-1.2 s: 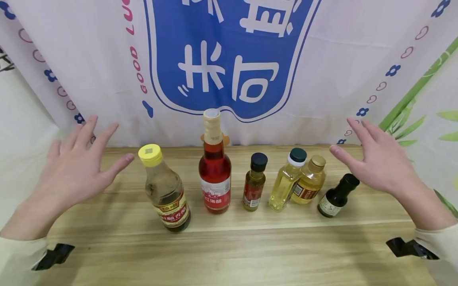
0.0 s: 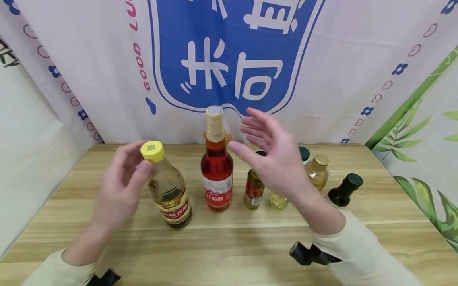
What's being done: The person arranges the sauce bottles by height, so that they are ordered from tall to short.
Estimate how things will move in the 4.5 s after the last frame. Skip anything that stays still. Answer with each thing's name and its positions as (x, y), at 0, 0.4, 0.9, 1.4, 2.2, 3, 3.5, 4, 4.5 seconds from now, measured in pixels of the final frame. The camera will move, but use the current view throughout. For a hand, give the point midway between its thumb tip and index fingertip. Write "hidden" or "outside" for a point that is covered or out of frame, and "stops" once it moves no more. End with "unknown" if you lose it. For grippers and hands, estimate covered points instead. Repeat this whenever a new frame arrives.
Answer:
tall red vinegar bottle with cream cap: (217, 168) (217, 168) (217, 167) (217, 166) (217, 166) (216, 167) (216, 168) (207, 164) (201, 147)
left hand: (145, 152) (164, 173) (166, 184) stops
right hand: (233, 127) (209, 145) (207, 162) (209, 165) (209, 165) (207, 167) (205, 167) (198, 165) (192, 146)

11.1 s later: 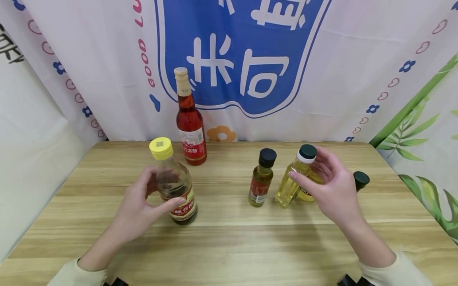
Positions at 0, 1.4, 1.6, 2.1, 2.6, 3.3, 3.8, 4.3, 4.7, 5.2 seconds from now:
dark vinegar bottle with yellow cap: (175, 183) (175, 184) (175, 184) (176, 180) (187, 155) (220, 132) (226, 128) (228, 128) (225, 128) (223, 129)
left hand: (171, 184) (173, 185) (173, 184) (173, 179) (185, 154) (215, 128) (222, 123) (224, 123) (221, 123) (217, 124)
right hand: (293, 159) (290, 172) stops

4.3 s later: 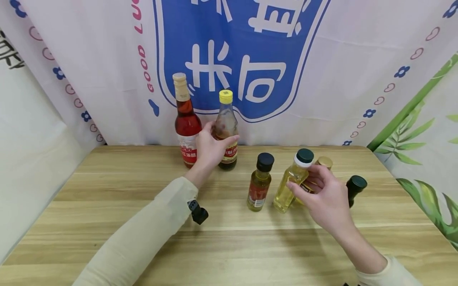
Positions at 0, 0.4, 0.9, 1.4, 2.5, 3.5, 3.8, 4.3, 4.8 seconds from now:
left hand: (222, 127) (219, 127) (216, 128) (211, 128) (209, 130) (244, 161) (255, 173) (256, 175) (256, 179)

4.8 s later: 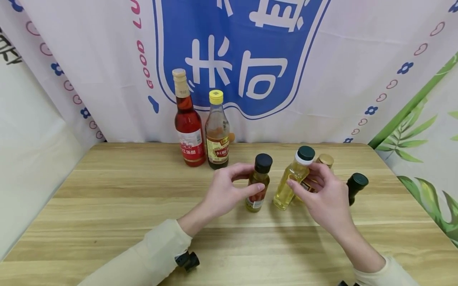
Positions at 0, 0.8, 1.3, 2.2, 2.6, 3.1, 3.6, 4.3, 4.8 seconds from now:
slim clear oil bottle with green cap: (293, 178) (293, 177) (285, 154) (251, 135) (248, 138) (244, 139) (241, 139) stops
right hand: (290, 173) (287, 172) (279, 148) (243, 127) (241, 130) (237, 133) (234, 134) stops

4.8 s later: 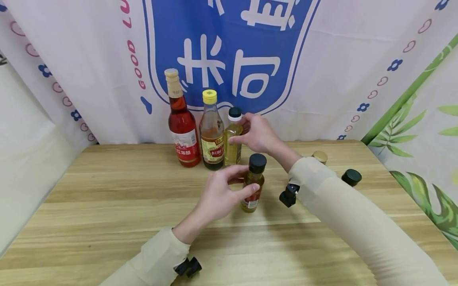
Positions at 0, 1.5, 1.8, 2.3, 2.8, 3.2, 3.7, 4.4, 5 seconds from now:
right hand: (227, 134) (233, 132) (248, 124) (285, 125) (312, 136) (333, 151) (337, 174) (334, 185) (332, 187)

